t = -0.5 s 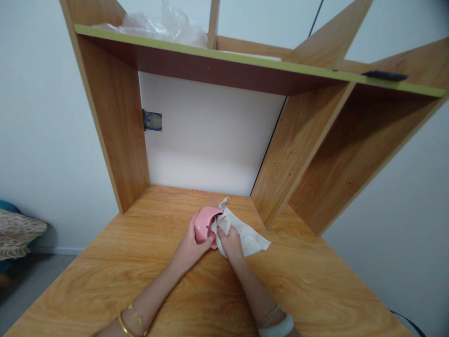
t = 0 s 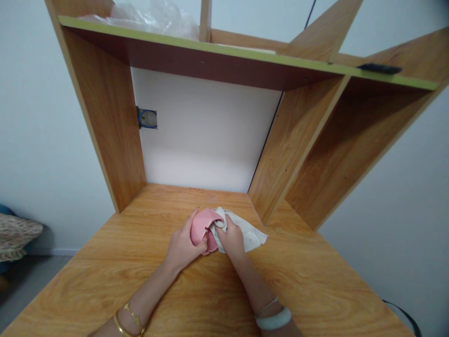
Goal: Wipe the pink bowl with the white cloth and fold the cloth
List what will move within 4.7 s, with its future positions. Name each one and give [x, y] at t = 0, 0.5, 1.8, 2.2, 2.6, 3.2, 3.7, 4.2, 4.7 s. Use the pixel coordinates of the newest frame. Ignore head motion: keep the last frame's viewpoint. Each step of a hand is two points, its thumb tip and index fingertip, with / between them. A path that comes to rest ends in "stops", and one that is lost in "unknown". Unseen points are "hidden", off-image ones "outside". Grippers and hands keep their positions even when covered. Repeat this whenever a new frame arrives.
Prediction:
pink faceted bowl: [206, 229] [206, 221] [206, 226] [206, 220] [206, 229] [204, 229] [206, 224] [206, 226] [205, 234]
left hand: [204, 236]/[196, 210] [208, 235]/[193, 207] [204, 234]/[195, 208] [205, 234]/[194, 210] [205, 238]/[198, 211] [202, 238]/[196, 213] [204, 236]/[194, 208] [206, 235]/[193, 206] [201, 245]/[202, 214]

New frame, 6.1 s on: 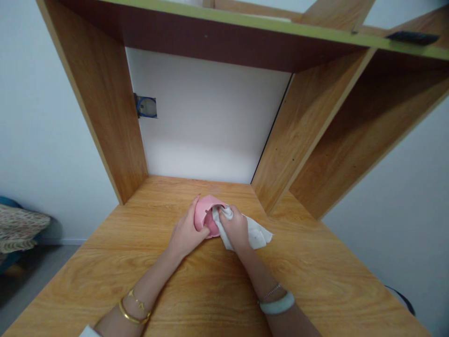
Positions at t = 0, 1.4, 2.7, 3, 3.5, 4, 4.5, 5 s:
pink faceted bowl: [209, 215] [211, 215] [208, 216] [208, 222] [197, 214] [188, 206] [196, 206] [244, 203]
white cloth: [248, 231] [251, 232] [251, 234] [252, 233] [238, 231] [226, 240] [213, 259] [213, 259]
left hand: [207, 228]/[198, 198] [213, 225]/[197, 196] [204, 223]/[196, 198] [202, 224]/[199, 202] [187, 209]/[188, 207] [179, 202]/[181, 208] [186, 204]/[185, 198] [200, 214]/[204, 209]
right hand: [222, 212]/[222, 212] [226, 213]/[228, 199] [221, 213]/[231, 197] [221, 212]/[230, 196] [237, 210]/[237, 208] [225, 223]/[225, 226] [210, 203]/[211, 197] [257, 207]/[251, 211]

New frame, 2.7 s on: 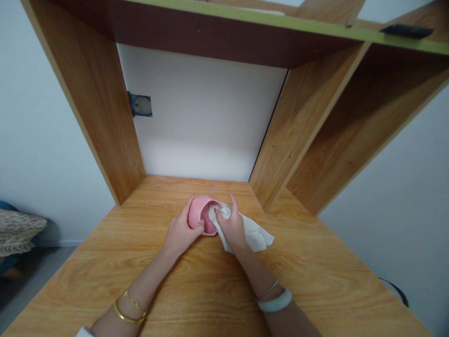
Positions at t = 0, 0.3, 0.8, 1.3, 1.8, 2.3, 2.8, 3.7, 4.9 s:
pink faceted bowl: [204, 215] [205, 221] [194, 213] [186, 205] [193, 205] [241, 200] [244, 209] stops
white cloth: [247, 231] [248, 230] [235, 229] [223, 238] [210, 258] [210, 258] [210, 258] [211, 260] [201, 291]
left hand: [201, 222]/[193, 197] [199, 223]/[196, 201] [184, 208]/[185, 206] [176, 201]/[178, 207] [182, 203]/[182, 198] [197, 213]/[201, 208] [189, 210]/[194, 208] [202, 237]/[199, 234] [125, 272]/[115, 294]
right hand: [218, 211]/[228, 195] [217, 211]/[227, 195] [234, 208]/[234, 206] [223, 221]/[222, 224] [206, 202]/[208, 196] [254, 204]/[248, 209] [256, 207]/[253, 213] [236, 259]/[236, 262] [273, 274]/[270, 275]

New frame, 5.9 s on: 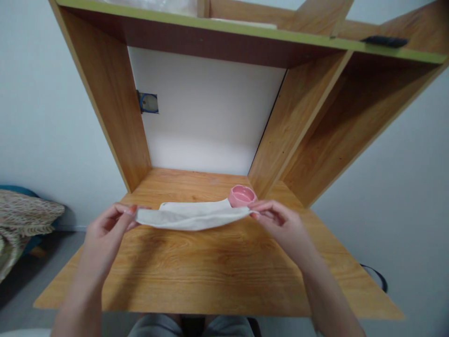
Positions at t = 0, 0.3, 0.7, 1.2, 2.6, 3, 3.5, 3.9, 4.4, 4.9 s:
white cloth: [194, 215] [198, 248] [200, 242] [198, 233] [203, 247] [204, 245] [175, 252] [175, 248] [214, 233] [248, 220]
left hand: [139, 210]/[134, 217] [139, 282]/[138, 295] [154, 236]/[156, 239] [155, 236]/[162, 230] [198, 260]/[207, 252] [202, 253]/[205, 245] [149, 252]/[151, 246] [144, 248]/[143, 243] [163, 249]/[158, 238] [180, 235]/[178, 229]
right hand: [254, 215]/[255, 215] [267, 284]/[264, 286] [247, 229]/[248, 233] [234, 221]/[230, 217] [240, 237]/[247, 242] [233, 227]/[239, 220] [163, 230]/[163, 218] [186, 220]/[187, 220] [230, 230]/[240, 237] [253, 208]/[258, 208]

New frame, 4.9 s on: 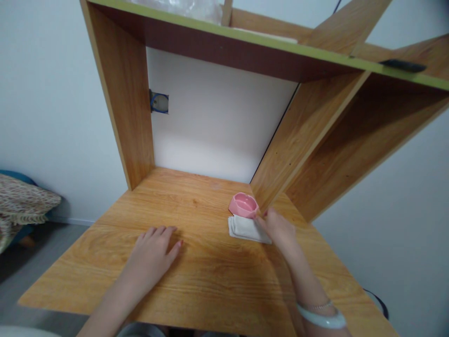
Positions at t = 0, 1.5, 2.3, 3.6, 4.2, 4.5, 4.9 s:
left hand: [179, 239]/[177, 232] [197, 218]/[199, 208] stops
right hand: [255, 217]/[259, 218] [197, 230]/[200, 212] [197, 230]/[199, 212] unknown

